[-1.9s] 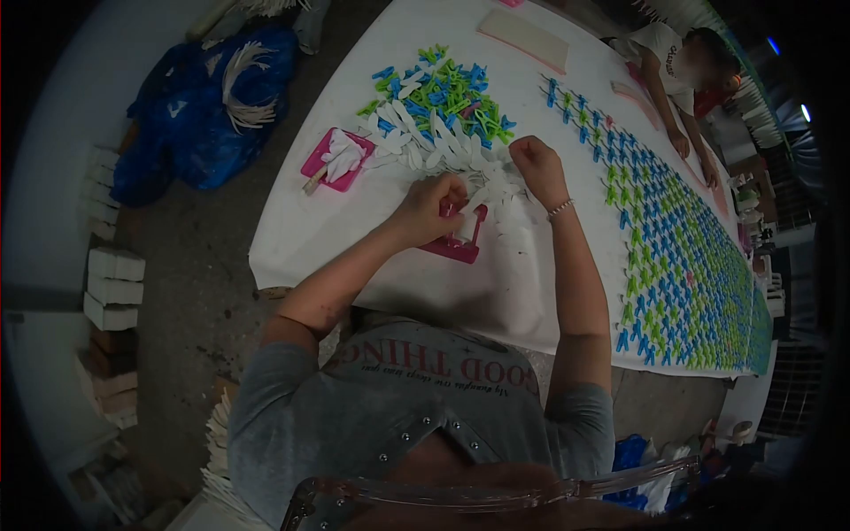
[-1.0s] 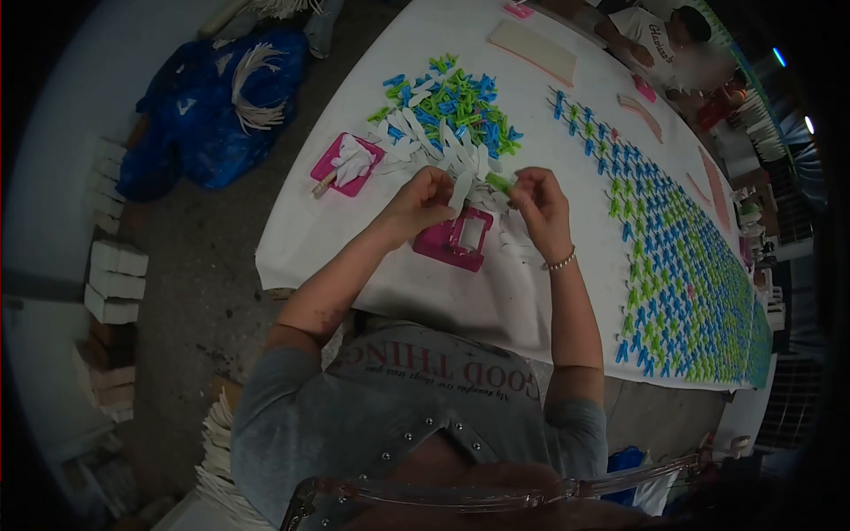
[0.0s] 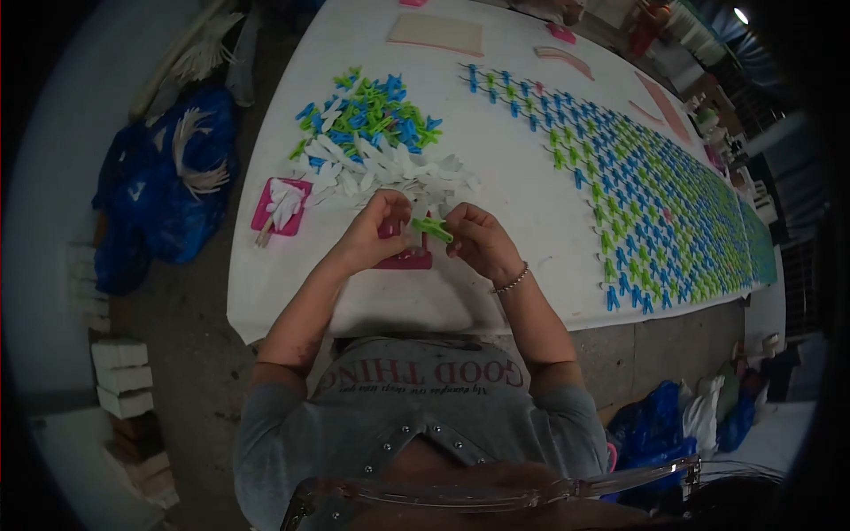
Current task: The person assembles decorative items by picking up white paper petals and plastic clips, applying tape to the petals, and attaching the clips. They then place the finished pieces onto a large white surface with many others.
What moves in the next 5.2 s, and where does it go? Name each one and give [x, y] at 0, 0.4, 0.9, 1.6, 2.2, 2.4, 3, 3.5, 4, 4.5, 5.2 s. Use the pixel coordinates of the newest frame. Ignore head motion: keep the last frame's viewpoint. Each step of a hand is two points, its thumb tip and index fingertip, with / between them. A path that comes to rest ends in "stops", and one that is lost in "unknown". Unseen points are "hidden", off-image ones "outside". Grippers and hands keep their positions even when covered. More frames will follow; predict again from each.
green plastic clip: [433, 230] [529, 150] [537, 138] stops
green plastic clip: hidden hidden hidden hidden hidden hidden hidden [426, 137] [426, 137] [425, 137] [414, 229]
white paper petal: [420, 219] [522, 144] [531, 133] hidden hidden hidden hidden hidden hidden hidden hidden
white paper petal: hidden hidden [372, 166] [399, 192] [403, 231] [413, 233] [413, 217] [420, 239] [411, 205] [372, 199] [399, 219]
left hand: [407, 238]/[404, 201] [373, 179]/[374, 157] [370, 174]/[366, 168] [387, 189]/[384, 179] [388, 224]/[384, 218] [400, 234]/[395, 228] [402, 230]/[398, 217] [406, 242]/[406, 227] [405, 226]/[399, 206] [376, 223]/[367, 195] [390, 241]/[388, 209]
right hand: [457, 217]/[455, 218] [532, 154]/[534, 156] [537, 141]/[542, 142] [415, 208]/[410, 201] [420, 236]/[415, 226] [436, 236]/[430, 226] [417, 234]/[415, 207] [436, 242]/[426, 220] [443, 164]/[435, 142] [430, 151]/[431, 132] [433, 244]/[426, 222]

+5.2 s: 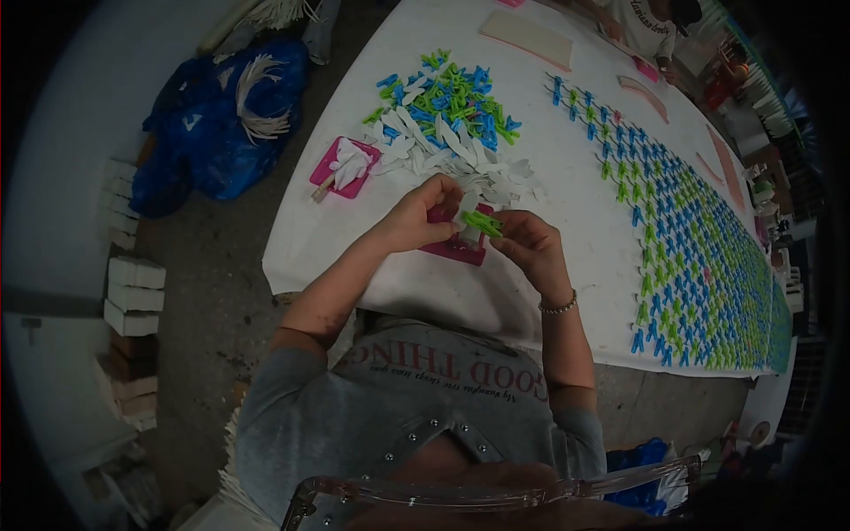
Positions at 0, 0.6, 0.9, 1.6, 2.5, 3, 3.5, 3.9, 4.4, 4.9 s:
green plastic clip: [482, 223] [563, 167] [591, 148] stops
green plastic clip: hidden hidden hidden hidden hidden hidden hidden [507, 135] [506, 135] [505, 216]
white paper petal: [467, 210] [558, 158] [585, 141] hidden hidden hidden hidden hidden hidden hidden
white paper petal: hidden hidden [431, 162] [463, 167] [478, 228] [487, 207] [473, 228] [504, 227] [459, 192] [469, 199]
left hand: [453, 229]/[459, 196] [437, 173]/[439, 147] [431, 167]/[433, 154] [443, 160]/[446, 156] [459, 224]/[457, 217] [469, 224]/[465, 216] [457, 227]/[462, 210] [488, 235]/[491, 218] [450, 215]/[448, 189] [461, 220]/[462, 188]
right hand: [496, 243]/[494, 220] [566, 175]/[565, 176] [592, 153]/[592, 154] [515, 164]/[513, 156] [493, 234]/[491, 226] [480, 225]/[486, 199] [487, 239]/[483, 216] [517, 229]/[511, 200] [510, 141]/[518, 141] [520, 229]/[532, 221]

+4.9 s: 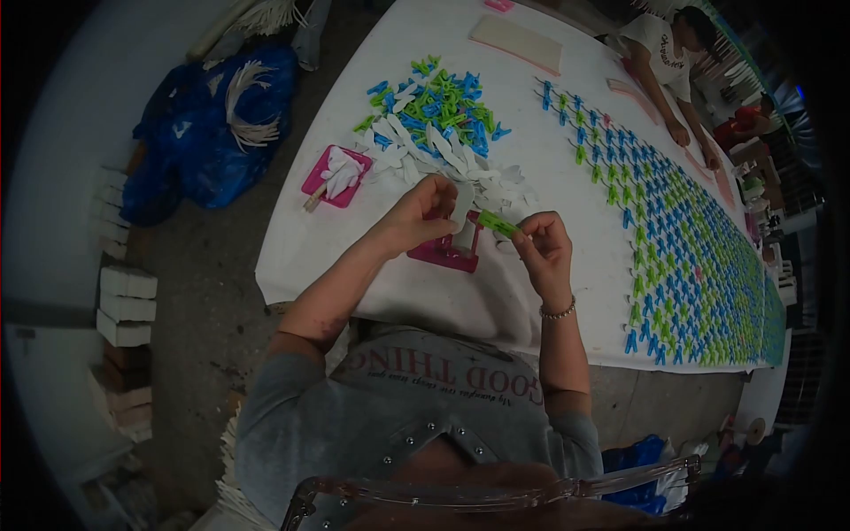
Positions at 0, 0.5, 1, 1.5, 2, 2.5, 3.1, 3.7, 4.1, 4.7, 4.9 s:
green plastic clip: [498, 224] [483, 232] [550, 146] [564, 130] stops
white paper petal: [462, 207] [468, 218] [542, 139] [557, 125] hidden hidden hidden hidden hidden hidden hidden
white paper petal: hidden hidden hidden [435, 159] [423, 146] [440, 167] [454, 223] [487, 214] [462, 224] [497, 235] [480, 209]
left hand: [454, 228]/[455, 196] [457, 239]/[461, 205] [437, 170]/[442, 146] [435, 164]/[434, 155] [423, 134]/[419, 132] [430, 144]/[433, 145] [447, 215]/[447, 210] [468, 238]/[465, 232] [461, 221]/[461, 205] [479, 245]/[482, 229] [472, 229]/[472, 209]
right hand: [513, 236]/[525, 228] [500, 240]/[505, 228] [555, 153]/[554, 155] [566, 134]/[567, 136] [505, 140]/[508, 139] [455, 182]/[454, 171] [470, 234]/[468, 223] [484, 233]/[488, 201] [471, 241]/[469, 214] [507, 241]/[501, 213] [520, 184]/[512, 161]

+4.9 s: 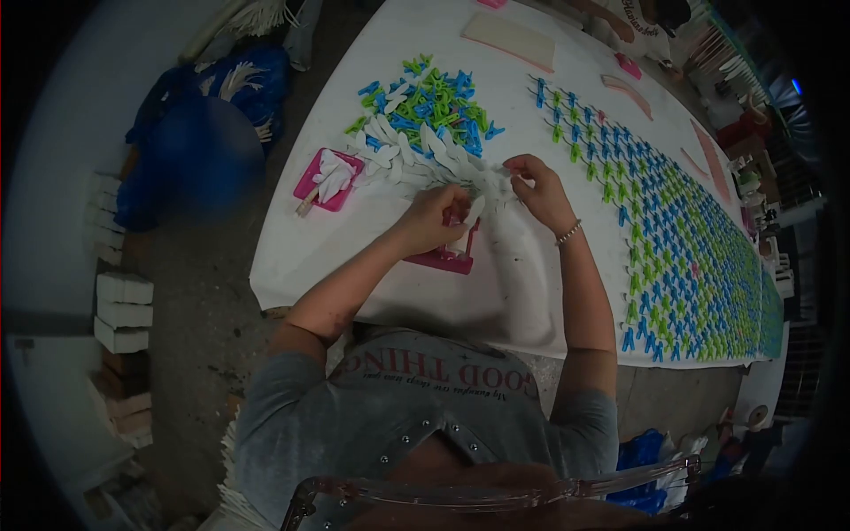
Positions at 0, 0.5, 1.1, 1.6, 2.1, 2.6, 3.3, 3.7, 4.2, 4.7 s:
blue plastic clip: [493, 130] [497, 137] [482, 229] [487, 204] [536, 115] stops
white paper petal: [474, 211] [438, 196] [465, 216] [475, 185] [528, 109] [533, 105] hidden hidden hidden hidden
white paper petal: hidden hidden hidden hidden hidden [411, 167] [446, 186] [450, 219] [482, 234] [463, 221]
left hand: [466, 232]/[465, 211] [433, 219]/[432, 192] [452, 239]/[455, 205] [448, 222]/[453, 184] [418, 169]/[420, 155] [418, 169]/[417, 162] [434, 177]/[437, 174] [445, 211]/[448, 204] [460, 240]/[456, 232] [453, 228]/[454, 208]
right hand: [514, 184]/[506, 162] [508, 144]/[511, 140] [498, 241]/[512, 230] [514, 200]/[512, 201] [539, 119]/[540, 120] [535, 112]/[540, 111] [462, 207]/[461, 189] [465, 232]/[463, 221] [489, 237]/[488, 220] [465, 241]/[468, 211]

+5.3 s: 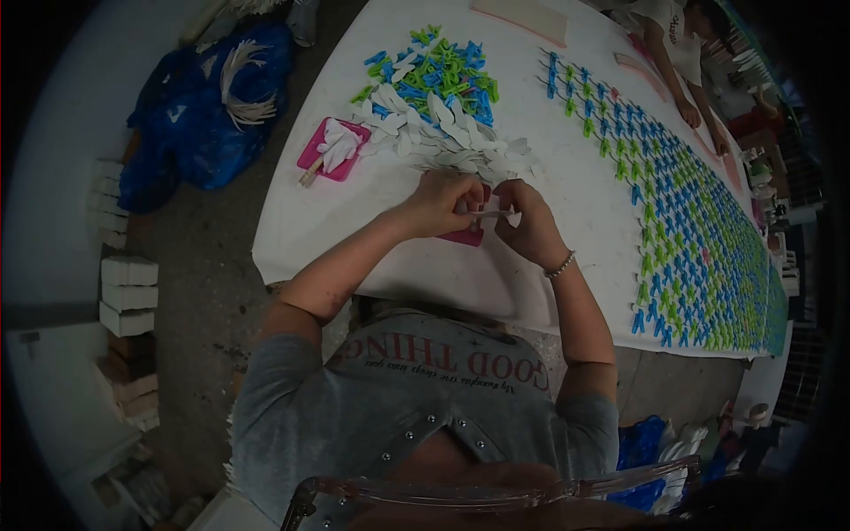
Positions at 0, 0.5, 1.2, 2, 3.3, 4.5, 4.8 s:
blue plastic clip: [485, 117] [485, 117] [508, 117] [524, 239] [560, 246] [637, 216] [634, 217]
white paper petal: [490, 214] [461, 176] [445, 170] [480, 198] [557, 224] [637, 207] hidden
pile of white paper petals: [450, 143] [450, 143] [450, 143] [450, 143] [456, 146] [441, 132] [422, 127]
left hand: [471, 216]/[474, 200] [453, 196]/[449, 171] [440, 192]/[434, 168] [470, 219]/[470, 189] [508, 236]/[538, 178] [439, 147]/[451, 138] [400, 158]/[408, 147]
right hand: [505, 218]/[499, 193] [496, 129]/[499, 119] [525, 126]/[525, 123] [536, 253]/[541, 240] [575, 254]/[572, 251] [639, 224]/[640, 221] [600, 187]/[603, 184]

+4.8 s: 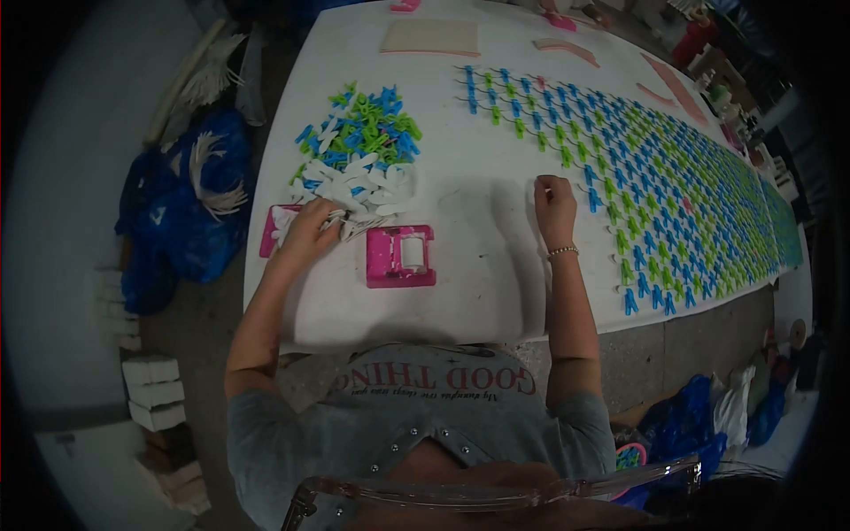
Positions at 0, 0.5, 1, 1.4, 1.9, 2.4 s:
white paper petal: hidden hidden [381, 210] [399, 238] [413, 252] [419, 231]
pile of white paper petals: [352, 190] [338, 202] stops
left hand: [336, 228]/[339, 216] [330, 273]/[339, 253] [372, 215]/[368, 209] [391, 236]/[387, 229] [390, 250]/[385, 245] [408, 256]/[403, 252]
right hand: [539, 185]/[541, 181] [413, 160]/[418, 159] [401, 211]/[410, 208] [415, 252]/[410, 240] [422, 255]/[415, 249] [418, 247]/[413, 218]

